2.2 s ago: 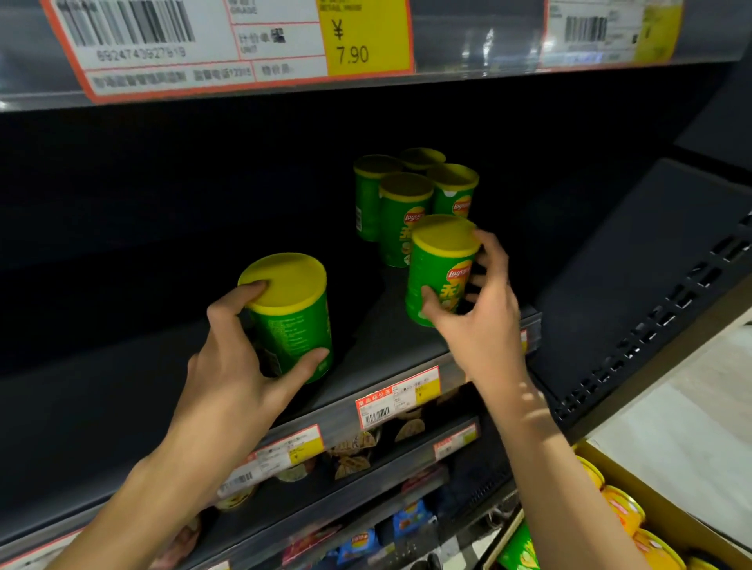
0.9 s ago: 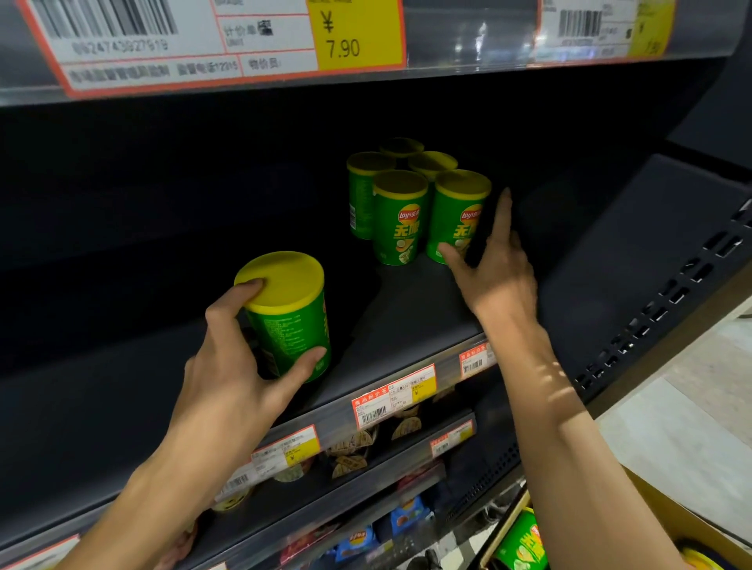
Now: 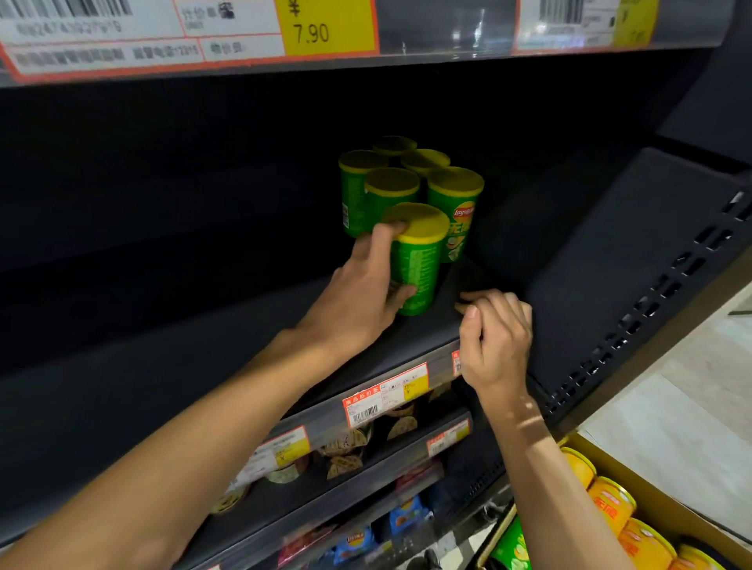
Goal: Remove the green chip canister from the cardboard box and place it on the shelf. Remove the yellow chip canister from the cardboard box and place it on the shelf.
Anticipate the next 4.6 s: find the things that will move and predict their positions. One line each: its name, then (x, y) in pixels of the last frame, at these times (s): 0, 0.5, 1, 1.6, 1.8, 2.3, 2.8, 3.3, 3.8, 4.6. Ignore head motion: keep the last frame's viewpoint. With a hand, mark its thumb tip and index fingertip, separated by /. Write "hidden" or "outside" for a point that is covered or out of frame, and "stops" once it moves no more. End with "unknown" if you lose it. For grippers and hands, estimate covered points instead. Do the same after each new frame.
green chip canister: (412, 257) (422, 238) (412, 230) stops
green chip canister: hidden hidden hidden hidden hidden hidden (538, 552) outside outside (729, 568)
left hand: (412, 287)/(404, 230) (424, 265)/(413, 209) (411, 258)/(400, 203) (463, 374)/(467, 325) (518, 457)/(524, 418) outside outside/(551, 530) outside/(550, 522) outside outside/(723, 499)
right hand: (480, 299)/(468, 312) (478, 302)/(467, 313) (477, 303)/(465, 312) (469, 378)/(481, 327) (505, 491)/(517, 437) outside outside outside outside outside

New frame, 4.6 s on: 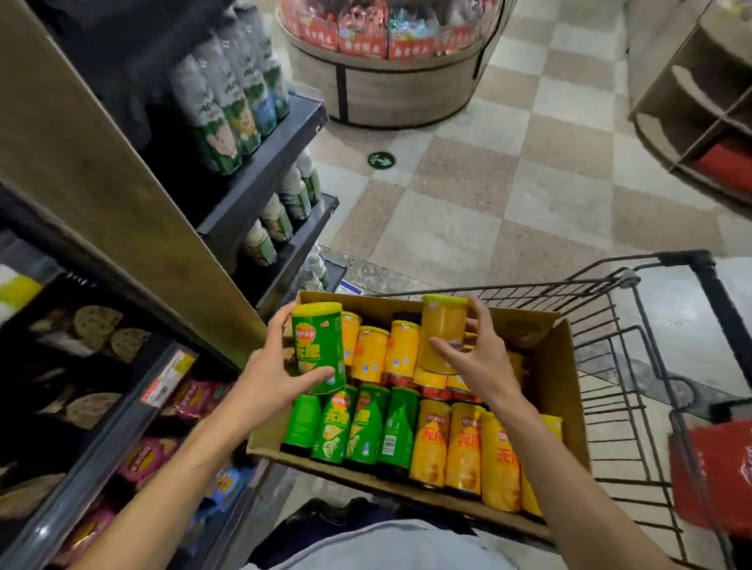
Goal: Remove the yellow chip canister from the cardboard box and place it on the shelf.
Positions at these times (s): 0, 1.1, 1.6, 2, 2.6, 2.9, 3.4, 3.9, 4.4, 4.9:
green chip canister: (318, 347) hidden outside outside outside outside outside outside outside outside
yellow chip canister: (442, 334) outside outside outside outside outside outside outside outside outside
right hand: (430, 340)/(467, 292) outside outside outside outside outside outside outside outside outside

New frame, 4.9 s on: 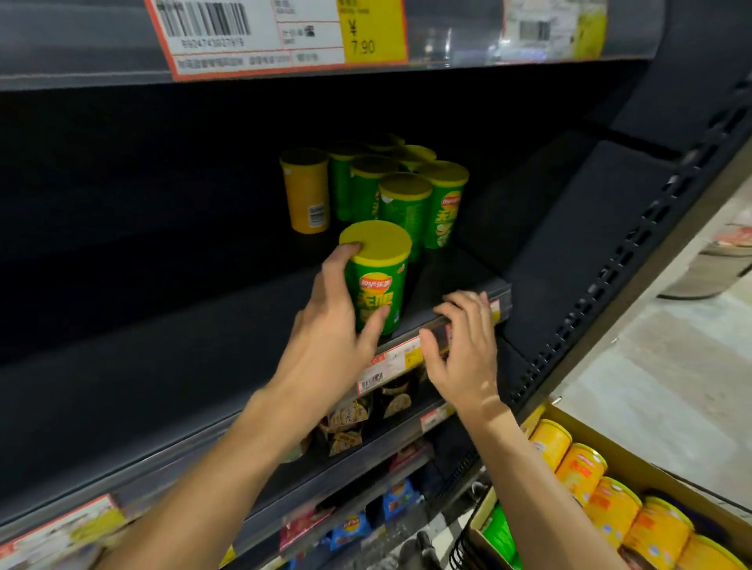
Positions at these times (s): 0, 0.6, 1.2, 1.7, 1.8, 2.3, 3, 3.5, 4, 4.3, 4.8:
green chip canister: (376, 276) (437, 245) (442, 242) stops
yellow chip canister: hidden outside outside outside outside outside outside outside outside (750, 533) (551, 455)
yellow chip canister: (709, 555) (709, 555) (709, 555) (709, 555) (709, 555) (709, 555) (709, 555) outside outside (657, 499) (487, 465)
left hand: (389, 306)/(363, 243) (446, 269)/(426, 216) (463, 283)/(439, 215) (525, 416)/(540, 380) (544, 452)/(564, 417) (666, 549)/(685, 513) outside outside/(726, 538) outside/(725, 526) (690, 535)/(653, 444) (532, 499)/(465, 394)
right hand: (427, 318)/(440, 308) (422, 323)/(441, 306) (423, 339)/(443, 303) (541, 444)/(556, 400) (577, 483)/(588, 438) outside outside outside outside (739, 540)/outside (548, 482)/(578, 393)

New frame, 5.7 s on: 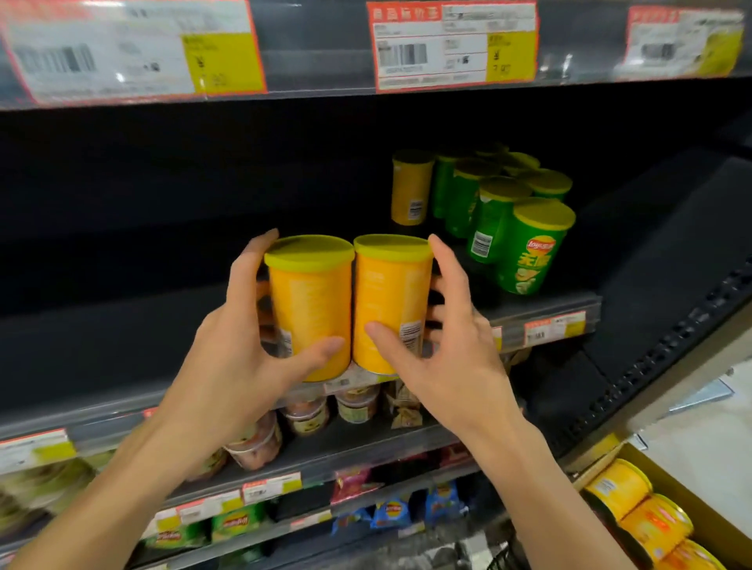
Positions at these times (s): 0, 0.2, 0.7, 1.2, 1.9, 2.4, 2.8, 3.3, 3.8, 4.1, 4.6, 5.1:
yellow chip canister: (391, 303) (372, 296) (378, 276) (412, 283) (418, 282) (418, 282) (416, 283) (420, 278) (424, 233) (428, 214) (432, 205) (431, 204)
yellow chip canister: (310, 307) (297, 301) (312, 287) (326, 280) (351, 215) (368, 194) stops
left hand: (343, 353)/(276, 229) (328, 339)/(260, 229) (341, 324)/(287, 252) (350, 317)/(301, 247) (366, 239)/(334, 186) (381, 214)/(350, 161) (383, 212)/(351, 157) (370, 261)/(362, 214) (367, 371)/(375, 322) (364, 374)/(373, 325) stops
right hand: (371, 334)/(434, 234) (351, 322)/(408, 229) (354, 304)/(402, 234) (387, 315)/(442, 246) (393, 312)/(448, 247) (394, 313)/(446, 247) (395, 314)/(446, 248) (400, 307)/(449, 243) (411, 251)/(451, 201) (415, 231)/(458, 184) (421, 222)/(459, 179) (428, 297)/(447, 290)

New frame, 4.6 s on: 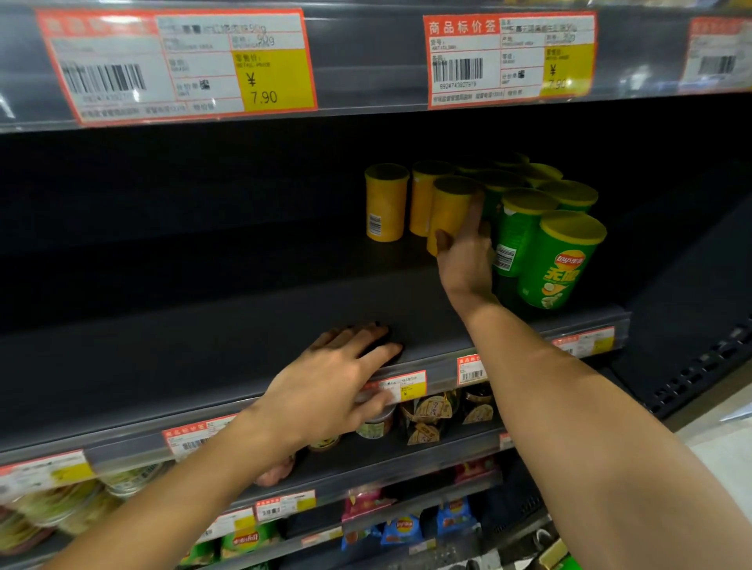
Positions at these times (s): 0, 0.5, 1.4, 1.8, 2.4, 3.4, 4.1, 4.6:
yellow chip canister: hidden hidden outside outside outside outside outside (611, 412)
yellow chip canister: hidden outside outside outside outside outside (686, 477) (506, 399)
left hand: (392, 391)/(393, 343) (393, 394)/(392, 345) outside/(701, 544) outside outside outside (743, 519)/(708, 418) (539, 451)/(530, 340)
right hand: (442, 234)/(482, 191) (453, 312)/(471, 305) outside outside outside outside (743, 526)/outside (549, 441)/(606, 334)

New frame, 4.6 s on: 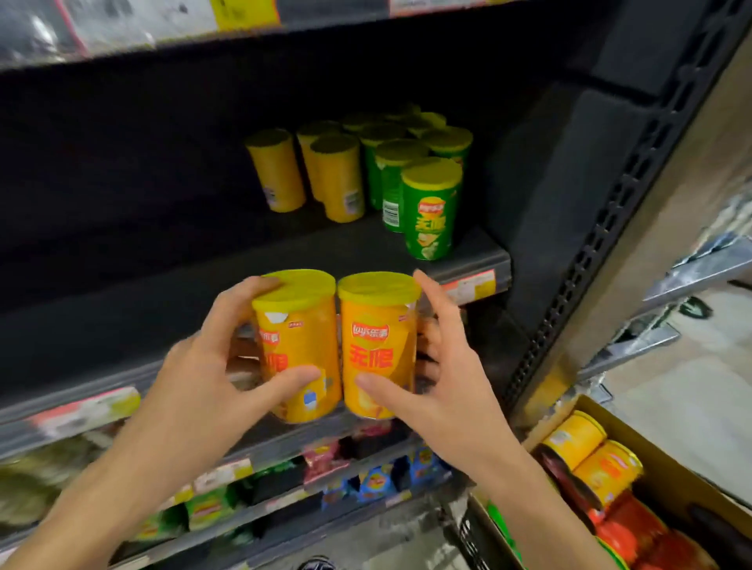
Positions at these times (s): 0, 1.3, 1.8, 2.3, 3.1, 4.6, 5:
yellow chip canister: (378, 344) (270, 262) (333, 245) (334, 246) (335, 247) (344, 199) (339, 199)
yellow chip canister: (298, 346) (174, 285) (251, 241) (290, 200) (289, 189) (275, 189) (275, 189)
left hand: (317, 388)/(286, 285) (199, 317)/(147, 252) (268, 263)/(236, 209) (301, 217)/(272, 162) (300, 212)/(272, 151) (282, 352)/(296, 291) (280, 352)/(295, 289)
right hand: (364, 380)/(418, 273) (264, 300)/(308, 220) (318, 280)/(376, 206) (319, 278)/(374, 206) (316, 280)/(375, 207) (337, 223)/(381, 161) (333, 246)/(378, 179)

